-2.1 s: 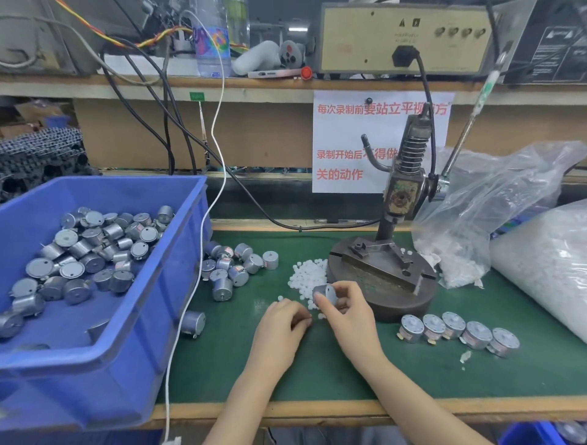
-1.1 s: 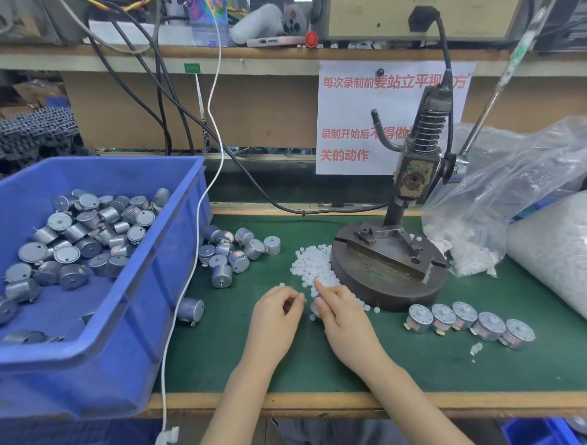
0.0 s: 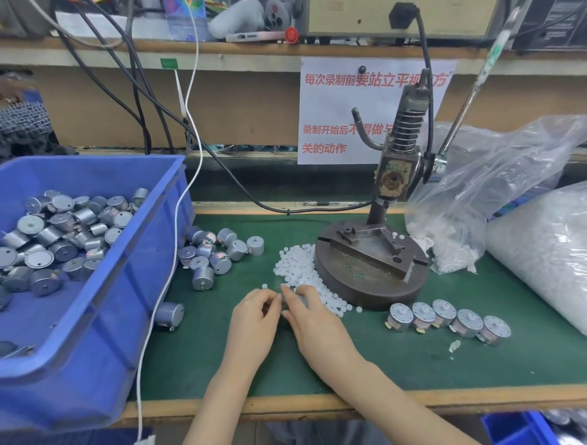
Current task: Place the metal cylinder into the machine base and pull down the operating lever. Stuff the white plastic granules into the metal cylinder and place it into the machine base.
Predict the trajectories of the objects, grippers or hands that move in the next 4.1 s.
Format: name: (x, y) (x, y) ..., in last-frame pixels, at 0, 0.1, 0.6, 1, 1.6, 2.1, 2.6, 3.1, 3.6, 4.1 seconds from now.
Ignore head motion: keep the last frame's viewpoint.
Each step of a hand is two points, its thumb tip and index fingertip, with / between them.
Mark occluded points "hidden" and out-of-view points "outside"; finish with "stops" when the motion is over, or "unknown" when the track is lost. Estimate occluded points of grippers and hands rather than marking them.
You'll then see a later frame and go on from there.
silver metal cylinder: hidden hidden (306, 298) (298, 296) (339, 268) (375, 235) stops
metal press lever: (477, 87) (477, 87) (477, 87) (477, 87) (477, 87) (477, 87) (477, 87) (486, 74) (486, 132) (470, 92)
left hand: (278, 296)/(284, 309) (276, 297)/(283, 307) (295, 300)/(304, 285) (306, 306)/(307, 290) (284, 299)/(289, 293) (272, 298)/(264, 270) (276, 297)/(274, 268) (279, 299)/(276, 274) (277, 314)/(278, 297) (289, 297)/(295, 287)
right hand: (282, 308)/(280, 279) (279, 309)/(277, 279) (296, 295)/(293, 282) (308, 290)/(296, 278) (327, 277)/(337, 252) (370, 241)/(385, 233) (422, 216)/(461, 183) (437, 130)/(461, 100) (436, 157)/(454, 148) (408, 229)/(427, 205)

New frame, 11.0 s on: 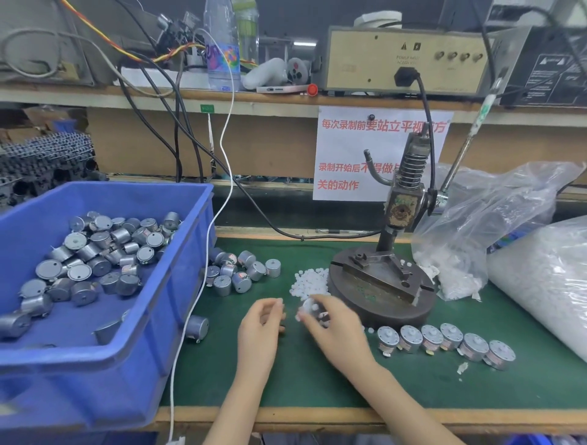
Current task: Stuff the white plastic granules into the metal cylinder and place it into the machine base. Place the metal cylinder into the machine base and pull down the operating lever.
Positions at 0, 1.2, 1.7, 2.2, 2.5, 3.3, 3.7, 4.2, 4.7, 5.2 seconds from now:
silver metal cylinder: (312, 308) (388, 262) (388, 262) (386, 262) (384, 265) (366, 339) stops
silver metal cylinder: (256, 271) (256, 271) (256, 271) (256, 271) (256, 271) (256, 271) (256, 271) (255, 272) (281, 270) (301, 297)
metal press lever: (472, 133) (472, 133) (485, 172) (473, 132) stops
left hand: (277, 303)/(286, 303) (290, 317)/(303, 327) (294, 319)/(304, 330) (326, 348)/(331, 327) (330, 341)/(332, 328) (326, 332)/(329, 324) (314, 329)/(320, 310) (309, 327)/(309, 319) (318, 366)/(313, 363) (293, 319)/(289, 321)
right hand: (300, 310)/(305, 293) (436, 204)/(459, 179) (444, 179)/(450, 188) (391, 259)/(393, 249) (374, 262)/(379, 249) (342, 335)/(343, 316) (264, 285)/(263, 266) (257, 276)/(252, 259) (273, 270)/(279, 245) (297, 295)/(298, 282)

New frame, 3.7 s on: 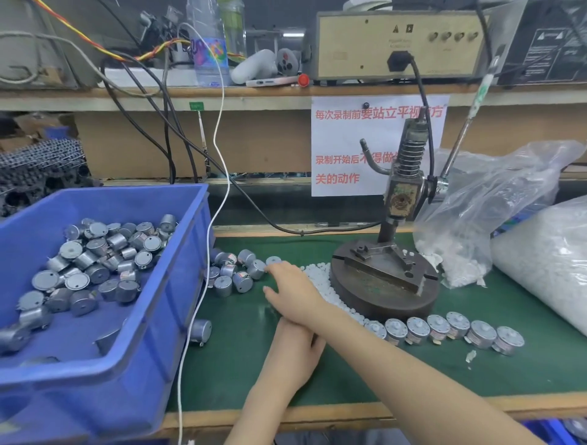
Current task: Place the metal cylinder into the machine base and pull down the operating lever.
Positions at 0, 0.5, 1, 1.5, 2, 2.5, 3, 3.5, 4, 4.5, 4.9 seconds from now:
silver metal cylinder: (257, 269) (256, 270) (281, 267) (303, 294) (301, 314) (296, 311) (285, 314) (292, 310) (299, 311) (289, 310) (308, 303)
left hand: (319, 325)/(323, 306) (313, 323)/(313, 315) (325, 362)/(319, 359) (297, 316)/(293, 318) (303, 320)/(298, 313) (296, 324)/(293, 286) (275, 327)/(285, 297) (293, 319)/(304, 298) (306, 319)/(308, 300) (295, 307)/(296, 300) (277, 302)/(287, 297)
right hand: (265, 284)/(263, 264) (258, 275)/(252, 258) (274, 268)/(278, 242) (300, 292)/(300, 279) (300, 297)/(293, 281) (298, 298)/(291, 282) (287, 312)/(285, 282) (289, 306)/(288, 279) (304, 299)/(292, 290) (291, 321)/(284, 289) (297, 311)/(302, 292)

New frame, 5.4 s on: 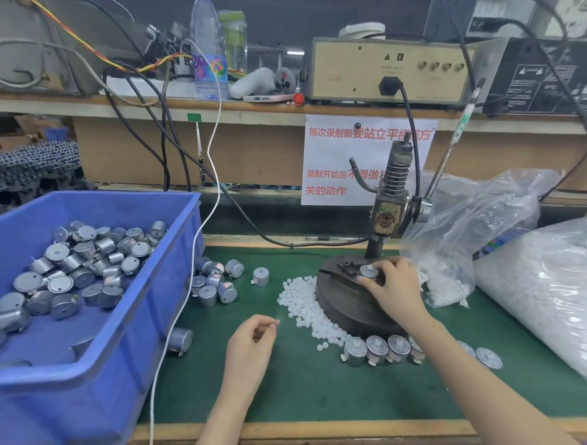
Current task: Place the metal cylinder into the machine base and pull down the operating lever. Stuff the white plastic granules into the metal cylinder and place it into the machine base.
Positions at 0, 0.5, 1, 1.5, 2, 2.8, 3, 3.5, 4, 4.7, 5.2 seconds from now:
silver metal cylinder: (369, 273) (372, 268) (372, 271) (372, 271) (372, 271) (361, 346) (363, 370) (366, 363) stops
silver metal cylinder: (260, 276) (260, 276) (260, 276) (260, 276) (260, 276) (260, 276) (260, 276) (260, 276) hidden hidden (295, 309)
metal press lever: (454, 140) (454, 140) (458, 139) (473, 181) (453, 142) stops
left hand: (271, 327)/(282, 324) (272, 329)/(283, 330) (324, 352)/(328, 328) (328, 375)/(324, 362) (311, 359)/(308, 356) (316, 343)/(310, 341) (316, 343)/(309, 343) (304, 340)/(300, 339) (283, 334)/(281, 338) (279, 338)/(277, 348) (294, 332)/(298, 328)
right hand: (360, 276)/(373, 266) (365, 268)/(386, 247) (424, 183)/(433, 165) (423, 191)/(430, 196) (412, 244)/(426, 219) (346, 353)/(347, 327) (349, 396)/(349, 366) (295, 317)/(295, 294) (257, 286)/(249, 254) (268, 296)/(260, 282) (282, 312)/(283, 294)

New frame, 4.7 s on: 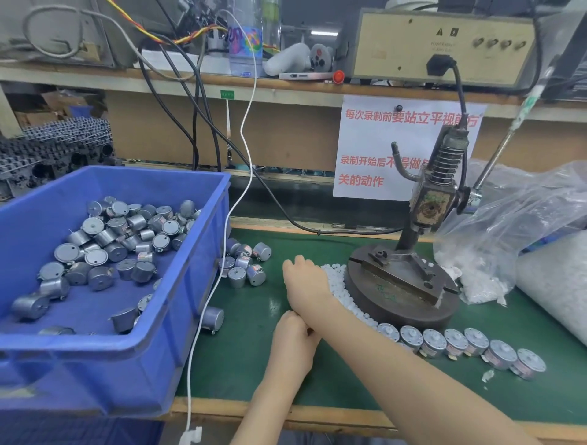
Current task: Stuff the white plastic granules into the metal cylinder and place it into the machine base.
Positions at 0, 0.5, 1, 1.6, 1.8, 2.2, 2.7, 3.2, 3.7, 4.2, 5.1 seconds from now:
silver metal cylinder: hidden (328, 296) (339, 310) (336, 316) (331, 314) (326, 315) (320, 316) (317, 315) (329, 308) (324, 307) (317, 307)
left hand: (309, 324)/(307, 334) (325, 319)/(328, 315) (321, 322)/(327, 308) (316, 323)/(326, 311) (296, 320)/(312, 311) (295, 321)/(311, 313) (295, 321)/(312, 313) (293, 325)/(309, 315) (326, 324)/(330, 295) (319, 317)/(325, 299) (316, 316)/(317, 286)
right hand: (297, 281)/(289, 266) (315, 298)/(316, 280) (322, 310)/(330, 292) (328, 309)/(325, 290) (323, 310)/(321, 292) (319, 310)/(320, 287) (311, 312)/(314, 281) (304, 316)/(306, 285) (322, 305)/(318, 293) (321, 308)/(319, 291) (314, 321)/(314, 290)

